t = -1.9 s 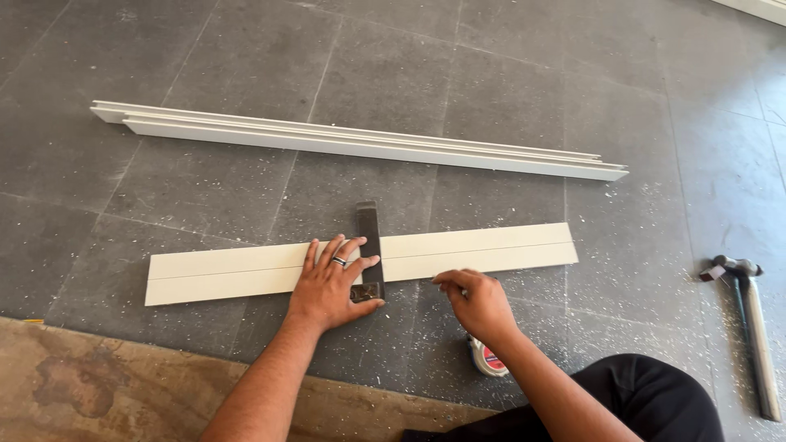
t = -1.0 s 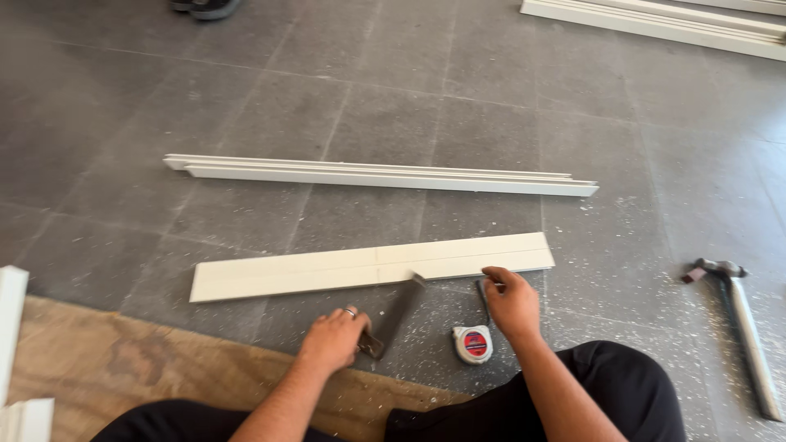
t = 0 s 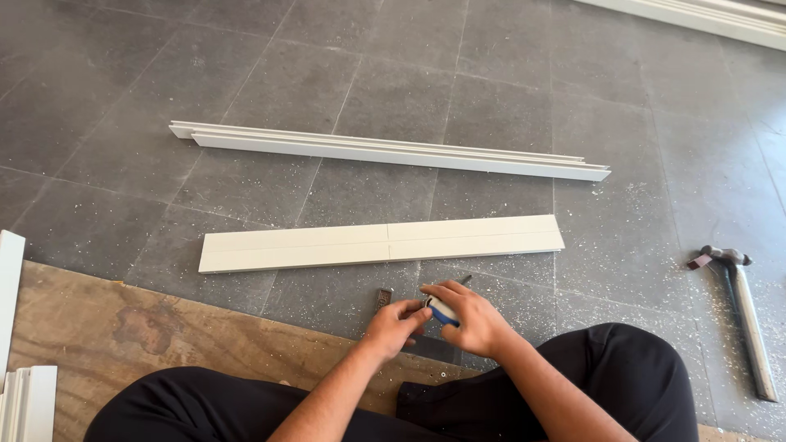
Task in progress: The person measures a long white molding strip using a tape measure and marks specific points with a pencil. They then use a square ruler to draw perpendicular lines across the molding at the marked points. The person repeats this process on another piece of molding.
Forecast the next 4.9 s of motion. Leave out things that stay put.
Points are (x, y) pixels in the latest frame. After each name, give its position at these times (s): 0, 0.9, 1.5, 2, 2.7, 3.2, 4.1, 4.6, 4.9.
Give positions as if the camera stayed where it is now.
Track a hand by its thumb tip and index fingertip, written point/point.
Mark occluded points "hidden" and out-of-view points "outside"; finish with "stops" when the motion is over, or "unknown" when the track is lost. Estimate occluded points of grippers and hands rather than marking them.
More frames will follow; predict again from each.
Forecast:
white and blue tape measure: (442, 312) (473, 250) (457, 248) (451, 244) (448, 247) (418, 243) (493, 227) stops
short orange pencil: hidden hidden (442, 238) (440, 238) (439, 239) (405, 230) (448, 206) (439, 231) (438, 231)
left hand: (430, 312)/(427, 308) (307, 257)/(307, 266) (343, 257)/(319, 237) (407, 286)/(393, 254) (410, 287)/(397, 253) (413, 291)/(398, 250) stops
right hand: (449, 331)/(428, 283) (462, 259)/(463, 251) (445, 252)/(448, 246) (442, 251)/(446, 246) (440, 252)/(444, 248) (404, 239)/(403, 220) (452, 209)/(447, 203) (438, 238)/(433, 231) (434, 236)/(431, 231)

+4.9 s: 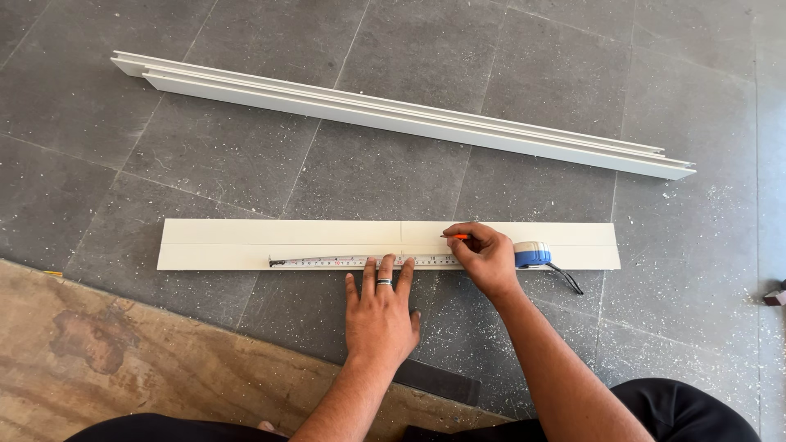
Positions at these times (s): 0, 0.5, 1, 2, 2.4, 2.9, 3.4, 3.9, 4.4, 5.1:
white and blue tape measure: (532, 254) (526, 256) (525, 254) (524, 254) (529, 257) (502, 256) (502, 258) (500, 259) (492, 257) (486, 257)
short orange pencil: (457, 236) (446, 249) (443, 251) (442, 250) (451, 236) (427, 234) (426, 237) (414, 237) (406, 239) (404, 237)
left hand: (414, 315)/(404, 259) (414, 315)/(405, 258) (413, 315)/(405, 259) (412, 316)/(406, 258) (411, 315)/(407, 257) (407, 317)/(403, 258) (395, 307)/(366, 253) (377, 311)/(346, 254) stops
right hand: (451, 241)/(447, 234) (441, 254)/(437, 247) (436, 257)/(433, 248) (435, 255)/(433, 247) (445, 238)/(441, 232) (421, 237)/(417, 232) (423, 239)/(416, 234) (415, 244)/(410, 234) (407, 246)/(402, 234) (407, 243)/(402, 234)

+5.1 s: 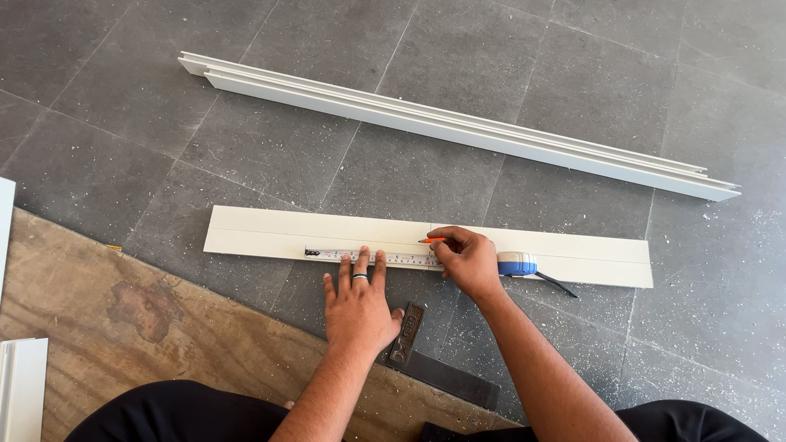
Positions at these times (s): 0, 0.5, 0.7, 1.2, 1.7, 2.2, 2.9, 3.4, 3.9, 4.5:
dark metal try square: (424, 367) (424, 367) (424, 367) (424, 367) (424, 367) (424, 367) (424, 367) (424, 367) (424, 367) (441, 376)
white and blue tape measure: (516, 264) (511, 264) (509, 265) (508, 264) (507, 264) (507, 265) (510, 267) (541, 279) (514, 305) hidden
short orange pencil: (434, 239) (426, 243) (424, 245) (421, 250) (419, 251) (420, 252) (428, 236) hidden hidden hidden
left hand: (400, 313)/(378, 253) (400, 313)/(378, 253) (399, 315)/(378, 253) (398, 316)/(377, 254) (399, 315)/(378, 253) (400, 315)/(378, 253) (398, 317)/(377, 254) (399, 317)/(380, 252) (401, 312)/(387, 264) (426, 338)/(399, 302)
right hand: (436, 246)/(432, 237) (428, 248)/(424, 238) (426, 249)/(423, 239) (424, 255)/(419, 246) (423, 256)/(419, 247) (423, 256)/(419, 246) (431, 241)/(427, 232) (480, 261)/(473, 246) (502, 309)/(505, 291) (553, 348)/(554, 334)

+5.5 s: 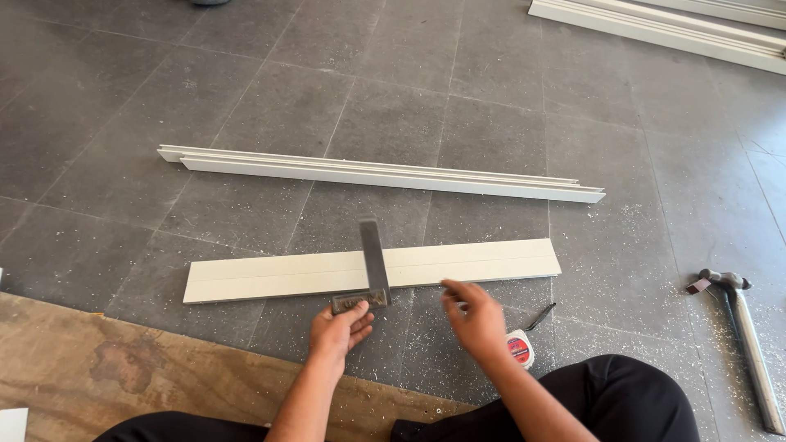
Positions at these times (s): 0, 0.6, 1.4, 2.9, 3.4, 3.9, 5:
dark metal try square: (375, 269) (386, 272) (385, 262) stops
short orange pencil: hidden (417, 240) (414, 239) (423, 248) (413, 272) (410, 281) (412, 287)
left hand: (364, 305)/(363, 305) (372, 310)/(357, 308) (391, 318)/(388, 272) (393, 312)/(393, 272) stops
right hand: (445, 299)/(444, 283) (417, 295)/(412, 238) (417, 289)/(412, 241) (424, 249)/(422, 242) (412, 275)/(411, 269) (414, 282)/(410, 280) (417, 288)/(412, 287)

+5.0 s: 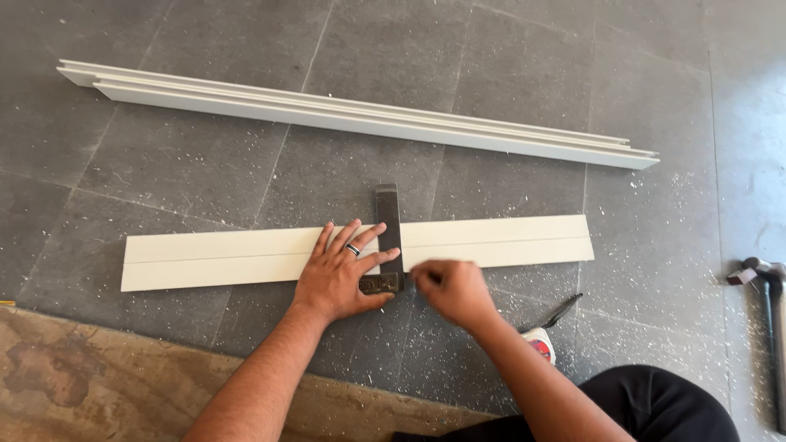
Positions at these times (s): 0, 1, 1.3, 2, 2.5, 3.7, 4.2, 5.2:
dark metal try square: (389, 242) (390, 245) (391, 245) (388, 243) (358, 246) (342, 246) stops
short orange pencil: (415, 273) (412, 241) (408, 229) (420, 215) (418, 214) (415, 210) (369, 259) (363, 262)
left hand: (390, 305)/(393, 255) (392, 305)/(395, 256) (392, 304)/(395, 256) (391, 304)/(394, 254) (360, 308)/(364, 256) (341, 307)/(347, 256) stops
right hand: (421, 275)/(415, 271) (415, 243)/(412, 235) (414, 231)/(411, 224) (416, 252)/(419, 210) (421, 283)/(418, 214) (419, 280)/(416, 211) (374, 264)/(372, 254) (369, 263)/(367, 256)

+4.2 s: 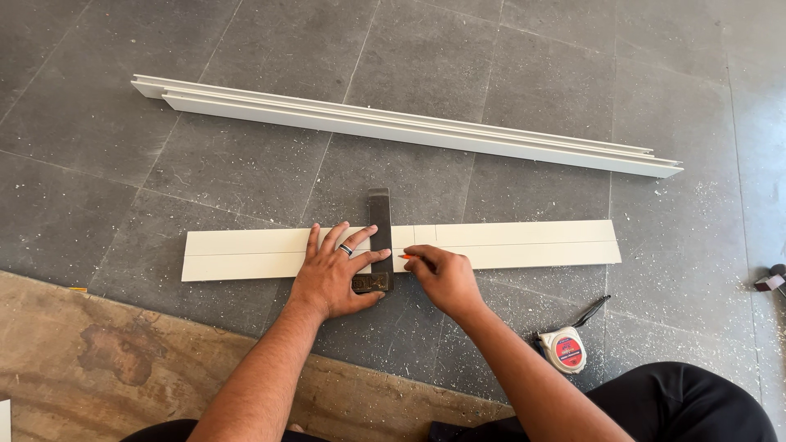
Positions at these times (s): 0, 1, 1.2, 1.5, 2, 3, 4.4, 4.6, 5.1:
dark metal try square: (381, 243) (381, 244) (381, 244) (380, 244) (380, 243) (381, 244) (413, 332) stops
short orange pencil: (407, 257) (401, 260) (400, 257) (404, 279) (398, 227) (398, 226) hidden hidden hidden
flat white molding strip: (400, 237) (400, 237) (400, 237) (400, 237) (400, 237) (400, 237) (400, 237) (410, 238) (418, 221)
left hand: (380, 302)/(385, 256) (378, 302)/(383, 257) (380, 301)/(384, 256) (380, 302)/(385, 255) (378, 302)/(383, 255) (378, 301)/(384, 254) (379, 331)/(383, 311) (382, 318)/(376, 290) (378, 263)/(357, 254)
right hand: (412, 262)/(409, 252) (408, 260)/(405, 253) (406, 261)/(404, 255) (411, 285)/(404, 282) (406, 228)/(402, 220) (404, 227)/(398, 222) (464, 252)/(472, 204) (463, 260)/(464, 208) (458, 238)/(459, 217)

